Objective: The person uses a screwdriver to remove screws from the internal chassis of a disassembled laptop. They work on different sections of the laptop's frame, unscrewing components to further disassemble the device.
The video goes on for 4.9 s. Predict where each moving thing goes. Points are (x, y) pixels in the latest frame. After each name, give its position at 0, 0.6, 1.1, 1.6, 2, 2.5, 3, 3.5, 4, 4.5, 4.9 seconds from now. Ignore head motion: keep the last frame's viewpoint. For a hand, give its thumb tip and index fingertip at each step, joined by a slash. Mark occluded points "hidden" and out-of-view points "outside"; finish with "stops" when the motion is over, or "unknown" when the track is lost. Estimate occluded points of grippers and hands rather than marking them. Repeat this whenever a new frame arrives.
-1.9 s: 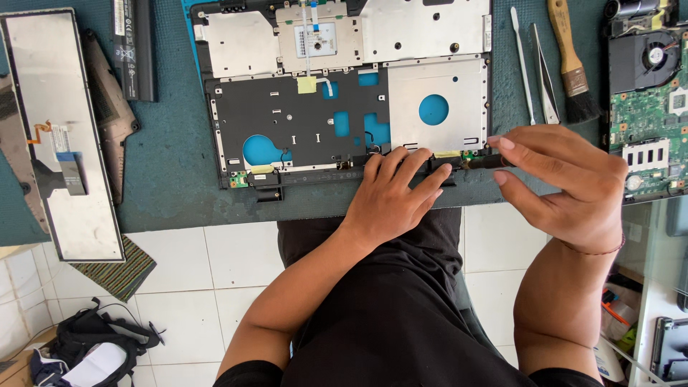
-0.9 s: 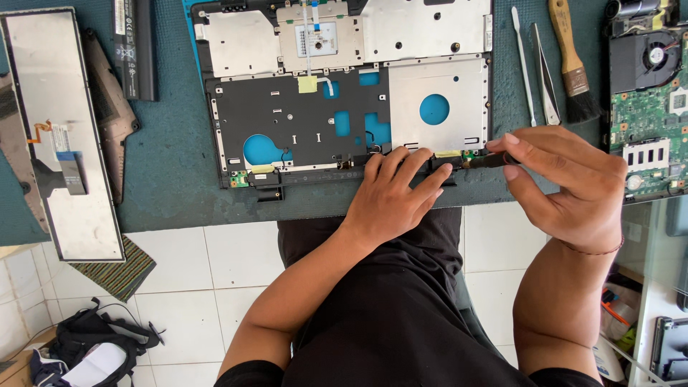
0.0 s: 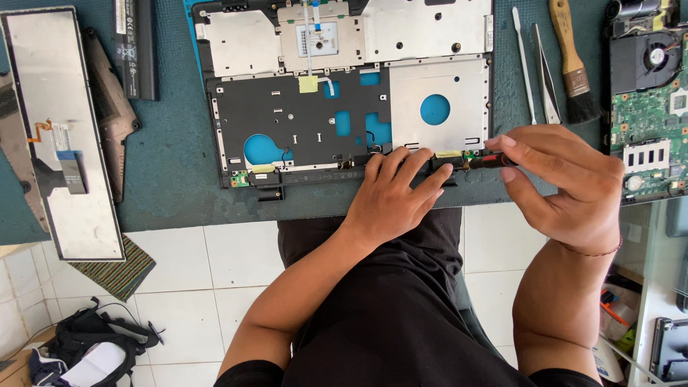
black and red screwdriver: (484, 161) (480, 164) (486, 163) (481, 161) (493, 153) (466, 180) (462, 195) (467, 199) (470, 188) stops
left hand: (439, 187)/(447, 167) (438, 186)/(447, 169) (437, 187)/(446, 169) (437, 186)/(446, 169) (436, 189)/(429, 165) (422, 185)/(424, 173) (437, 189)/(441, 186) (432, 189)/(439, 192) (410, 183)/(417, 178) stops
right hand: (507, 160)/(505, 144) (482, 168)/(493, 153) (483, 166)/(509, 146) (485, 159)/(499, 143) (513, 146)/(554, 126) (484, 155)/(503, 184) (464, 189)/(492, 202) (466, 201)/(500, 202) (480, 192)/(511, 188) (485, 192)/(511, 186) (483, 188)/(506, 184)

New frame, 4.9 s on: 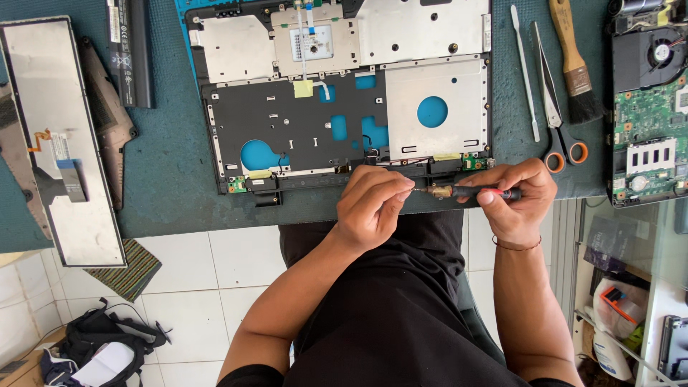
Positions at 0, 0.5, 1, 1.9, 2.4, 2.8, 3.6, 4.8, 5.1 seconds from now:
black and red screwdriver: (469, 191) (473, 191) (478, 194) (481, 183) (485, 177) (480, 160) (448, 166) stops
left hand: (406, 188)/(412, 184) (412, 191)/(416, 188) (416, 201)/(422, 197) (413, 194)/(417, 189) (417, 194)/(419, 182) (437, 190)/(429, 178) stops
right hand: (482, 193)/(506, 188) (488, 188)/(496, 186) (507, 182)/(497, 188) (497, 187)/(507, 168) (492, 179)/(528, 153) (478, 164)/(525, 138) (451, 172)/(461, 154) (456, 170)/(465, 155) (464, 169)/(465, 153)

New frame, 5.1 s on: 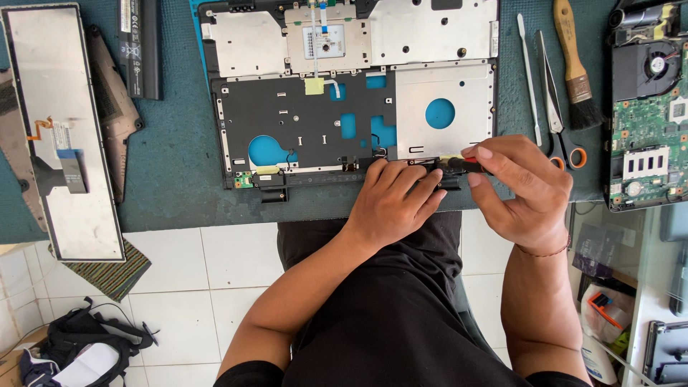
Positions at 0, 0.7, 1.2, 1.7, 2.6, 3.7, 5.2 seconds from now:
right hand: (475, 168)/(479, 152) (474, 171)/(480, 150) (490, 169)/(490, 144) (491, 164)/(493, 143) (479, 171)/(483, 147) (466, 164)/(476, 151) (477, 165)/(479, 143)

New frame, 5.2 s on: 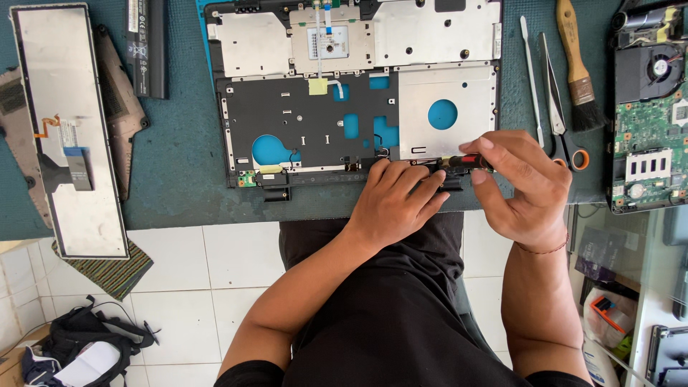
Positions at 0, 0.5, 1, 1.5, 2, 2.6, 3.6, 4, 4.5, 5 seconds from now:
black and red screwdriver: (463, 162) (463, 163) (463, 164) (460, 164) (461, 162) (461, 162) (479, 166) (476, 176) (474, 185) (485, 185)
left hand: (448, 193)/(440, 176) (448, 192)/(440, 175) (447, 193)/(440, 176) (448, 192)/(440, 175) (447, 193)/(440, 175) (448, 193)/(440, 176) (433, 184)/(426, 170) (432, 186)/(429, 183) (426, 193)/(430, 189) (411, 183)/(417, 178)
right hand: (479, 165)/(481, 143) (475, 166)/(476, 151) (468, 164)/(476, 150) (463, 164)/(472, 155) (471, 160)/(474, 148) (475, 163)/(476, 144) (488, 170)/(513, 147) (488, 180)/(513, 158) (488, 189)/(499, 171) (513, 189)/(523, 161)

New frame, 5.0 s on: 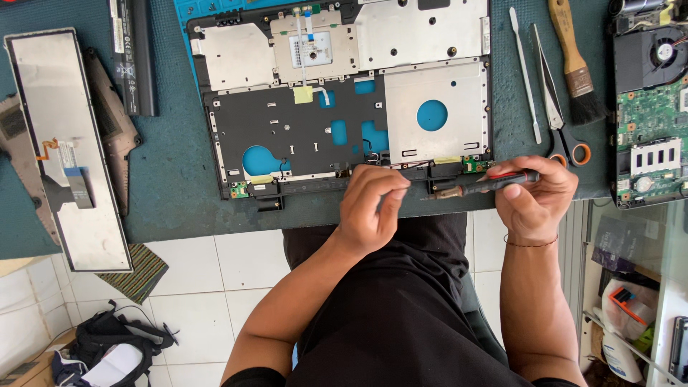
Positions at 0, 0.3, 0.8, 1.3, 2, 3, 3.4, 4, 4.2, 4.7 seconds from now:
black and red screwdriver: (480, 186) (478, 181) (480, 177) (478, 177) (477, 176) (560, 152) (550, 146) (547, 142) (550, 143) (553, 144)
left hand: (400, 190)/(405, 183) (412, 193)/(414, 187) (412, 193)/(416, 187) (404, 188)/(409, 184) (410, 189)/(412, 183) (447, 202)/(436, 185) (468, 196)/(460, 189) (489, 170)/(473, 161) (490, 171)/(473, 160) (477, 192)/(479, 169)
right hand: (510, 189)/(519, 160) (504, 187)/(517, 158) (505, 182)/(517, 152) (504, 182)/(514, 154) (503, 182)/(512, 158) (600, 153)/(635, 141) (595, 142)/(614, 130) (589, 139)/(612, 125) (592, 139)/(613, 125) (597, 145)/(620, 131)

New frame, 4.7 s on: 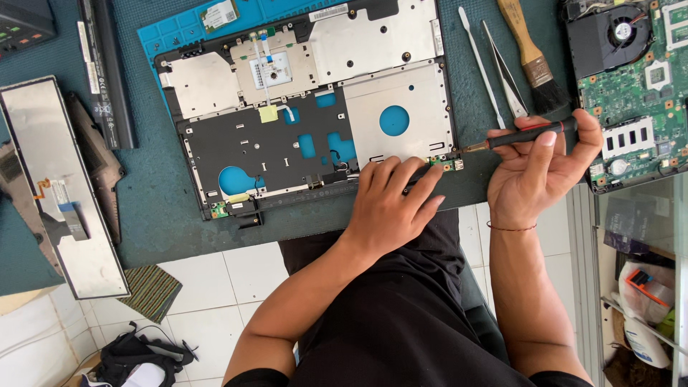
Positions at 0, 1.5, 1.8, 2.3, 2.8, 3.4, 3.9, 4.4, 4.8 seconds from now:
black and red screwdriver: (514, 137) (458, 174) (477, 165) (462, 154) (448, 159) stops
left hand: (441, 192)/(438, 170) (429, 199)/(435, 172) stops
right hand: (554, 134)/(577, 117) (465, 181)/(477, 177) (495, 169)/(528, 159) (477, 157)/(503, 143) (464, 163)/(470, 155) (453, 157)/(469, 148) (456, 157)/(468, 149) (457, 160)/(467, 145) (452, 161)/(465, 150)

